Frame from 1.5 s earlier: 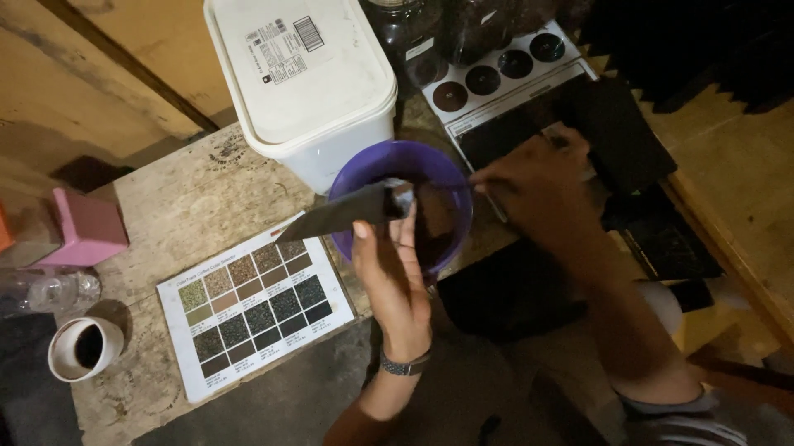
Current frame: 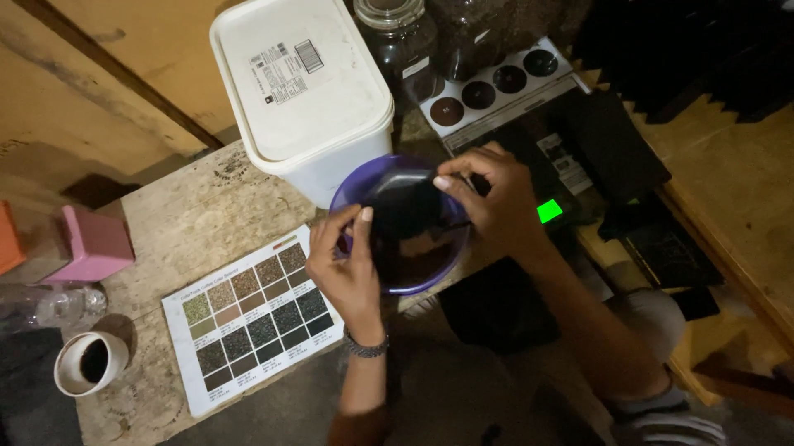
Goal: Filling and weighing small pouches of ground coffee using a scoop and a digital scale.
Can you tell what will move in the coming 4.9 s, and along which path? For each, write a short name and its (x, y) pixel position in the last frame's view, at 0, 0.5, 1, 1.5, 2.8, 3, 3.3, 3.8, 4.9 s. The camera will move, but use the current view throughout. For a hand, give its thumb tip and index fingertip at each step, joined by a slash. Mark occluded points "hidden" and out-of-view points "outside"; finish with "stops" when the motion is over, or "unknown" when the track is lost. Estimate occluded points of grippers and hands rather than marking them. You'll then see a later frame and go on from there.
small black coffee pouch: (403, 204) (414, 211) (460, 154) (529, 141) stops
left hand: (371, 210)/(363, 207) (396, 208)/(396, 205) (390, 208)/(376, 188) (401, 206)/(388, 187) stops
right hand: (437, 180)/(438, 177) (417, 193)/(417, 191) (518, 129)/(518, 122) (570, 119)/(578, 114) (602, 139)/(603, 131) (602, 140)/(600, 135) (599, 147)/(598, 141) (601, 156)/(599, 151) (601, 150)/(601, 142)

